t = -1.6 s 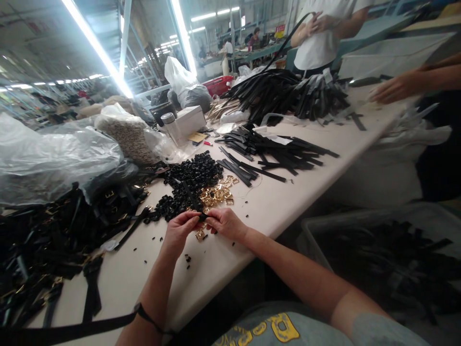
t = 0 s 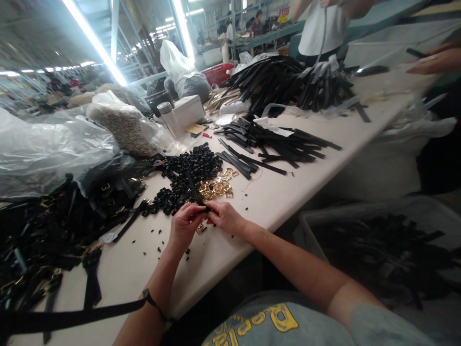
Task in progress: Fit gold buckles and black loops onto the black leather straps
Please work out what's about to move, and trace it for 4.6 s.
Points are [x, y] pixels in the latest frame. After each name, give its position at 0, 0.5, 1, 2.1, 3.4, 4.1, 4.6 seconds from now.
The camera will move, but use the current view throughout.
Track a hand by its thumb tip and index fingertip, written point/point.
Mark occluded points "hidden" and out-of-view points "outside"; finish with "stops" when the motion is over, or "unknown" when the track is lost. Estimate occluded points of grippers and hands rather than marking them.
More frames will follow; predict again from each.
black leather strap with gold buckle: [196, 193] [196, 191] [191, 198] [188, 206] stops
left hand: [205, 214]/[206, 211] [206, 213]/[209, 209] [196, 207]/[194, 203] [203, 212]/[201, 211] [205, 215]/[201, 208] [200, 209]/[198, 209] [202, 208]/[199, 207]
right hand: [209, 214]/[202, 214] [205, 211]/[205, 213] [209, 209]/[206, 212] [206, 216]/[209, 213] [205, 212]/[207, 215] [206, 212]/[210, 212] [210, 209]/[213, 212]

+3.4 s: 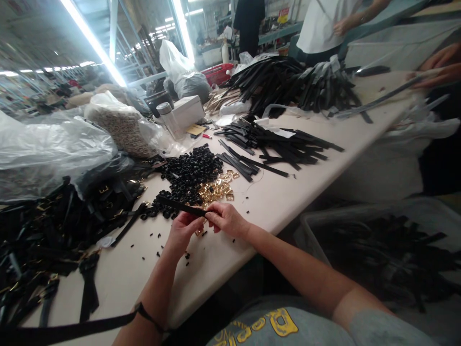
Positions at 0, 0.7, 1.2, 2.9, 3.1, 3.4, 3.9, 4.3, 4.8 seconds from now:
black leather strap with gold buckle: [189, 209] [189, 206] [187, 209] hidden hidden hidden [89, 284] stops
black leather strap: hidden hidden hidden hidden hidden [237, 162] [227, 160] [211, 212] [224, 213]
right hand: [206, 216]/[207, 218] [207, 215]/[211, 215] [211, 213]/[214, 216] [203, 217]/[202, 218] [210, 205]/[207, 207] [234, 164]/[238, 163] [225, 173]/[228, 179] [207, 217]/[209, 211] [206, 215]/[209, 214]

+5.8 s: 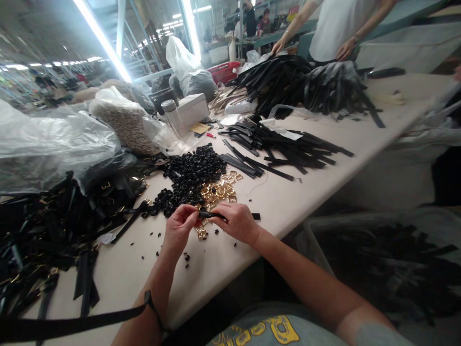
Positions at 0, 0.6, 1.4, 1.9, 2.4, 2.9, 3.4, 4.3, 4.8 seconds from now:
small black loop: hidden hidden [145, 214] [206, 211] [205, 215] [205, 219] [210, 216] hidden hidden
left hand: [198, 212]/[195, 211] [206, 215]/[202, 207] [148, 217]/[146, 219] [207, 215]/[202, 215] [204, 214]/[201, 211] [204, 218]/[202, 218] [212, 221]/[208, 220] [170, 215]/[168, 216] [186, 226]/[186, 223]
right hand: [208, 219]/[211, 214] [208, 219]/[207, 213] [211, 213]/[214, 214] [212, 211]/[214, 212] [208, 217]/[211, 216] [206, 223]/[203, 209] [206, 222]/[203, 209] [213, 210]/[217, 214] [212, 213]/[217, 216]

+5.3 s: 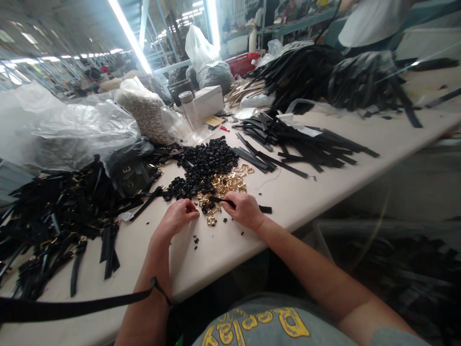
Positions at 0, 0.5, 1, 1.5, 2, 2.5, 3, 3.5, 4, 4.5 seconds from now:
black leather strap: [240, 205] [240, 205] [241, 205] [236, 209] [238, 207] [236, 211] [237, 209] [232, 207] stops
gold buckle: hidden [199, 211] [200, 202] [208, 197] [211, 198] [215, 203] [220, 204] [212, 199] [221, 202] [219, 205]
left hand: [197, 213]/[194, 213] [200, 214]/[198, 218] [202, 206]/[201, 208] [207, 198]/[208, 198] [210, 197]/[209, 194] [215, 202]/[214, 197] [219, 205]/[214, 204] [212, 199]/[209, 198] [220, 204]/[216, 203] [216, 205]/[214, 204]
right hand: [222, 203]/[228, 206] [222, 203]/[228, 206] [224, 202]/[224, 204] [220, 208]/[216, 209] [222, 204]/[219, 206] [220, 211]/[218, 213] [217, 209]/[225, 217] [223, 208]/[224, 212] stops

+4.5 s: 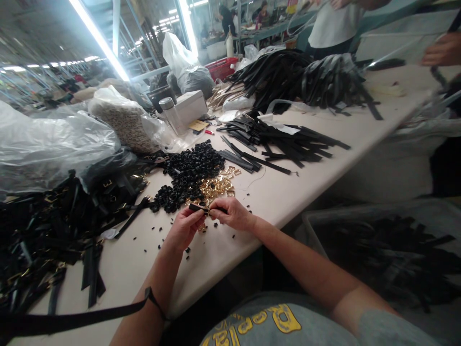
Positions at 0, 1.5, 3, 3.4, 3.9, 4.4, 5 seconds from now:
black leather strap: [218, 210] [225, 198] [195, 179] [192, 189] [189, 190] [189, 186] [190, 195]
gold buckle: [207, 210] [206, 207] [206, 194] [206, 201] [202, 205] [203, 201] [203, 208]
small black loop: hidden hidden hidden [190, 213] [196, 204] [194, 205] [198, 204]
left hand: [203, 211]/[202, 210] [207, 213]/[204, 210] [184, 214]/[182, 216] [190, 218]/[188, 219] [196, 206]/[193, 207] [192, 203]/[192, 204] [198, 207]/[194, 202]
right hand: [210, 213]/[210, 216] [207, 206]/[213, 207] [207, 195]/[208, 197] [204, 201]/[206, 202] [200, 204]/[203, 206] [200, 202]/[203, 204] [202, 209]/[203, 211]

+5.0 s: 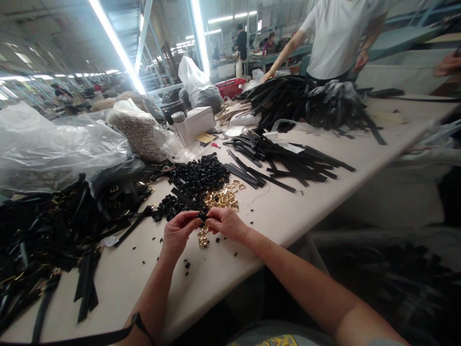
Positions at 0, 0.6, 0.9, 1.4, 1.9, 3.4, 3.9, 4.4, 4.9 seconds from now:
black leather strap: [194, 207] [192, 208] [193, 210] [197, 206] [202, 191] [192, 202] [193, 205] [188, 202] [185, 211]
gold buckle: [206, 221] [207, 221] [208, 222] [211, 217] [214, 208] hidden hidden hidden hidden
small black loop: [202, 217] [203, 219] [204, 221] [223, 263] hidden hidden hidden hidden hidden
small black loop: hidden hidden hidden hidden [187, 213] [203, 214] [205, 217] [203, 214] [202, 218]
left hand: [201, 220]/[197, 214] [202, 223]/[202, 218] [203, 223]/[202, 221] [208, 221]/[209, 218] [188, 215]/[187, 216] [201, 217]/[199, 219] [205, 222]/[202, 217] [202, 218]/[200, 218] [198, 215]/[196, 215]
right hand: [205, 222]/[206, 224] [208, 222]/[210, 227] [209, 224]/[211, 228] [210, 218]/[211, 221] [213, 206]/[214, 209] [207, 217]/[208, 219] [206, 221]/[206, 223] [205, 218]/[206, 217] [204, 225]/[207, 223]

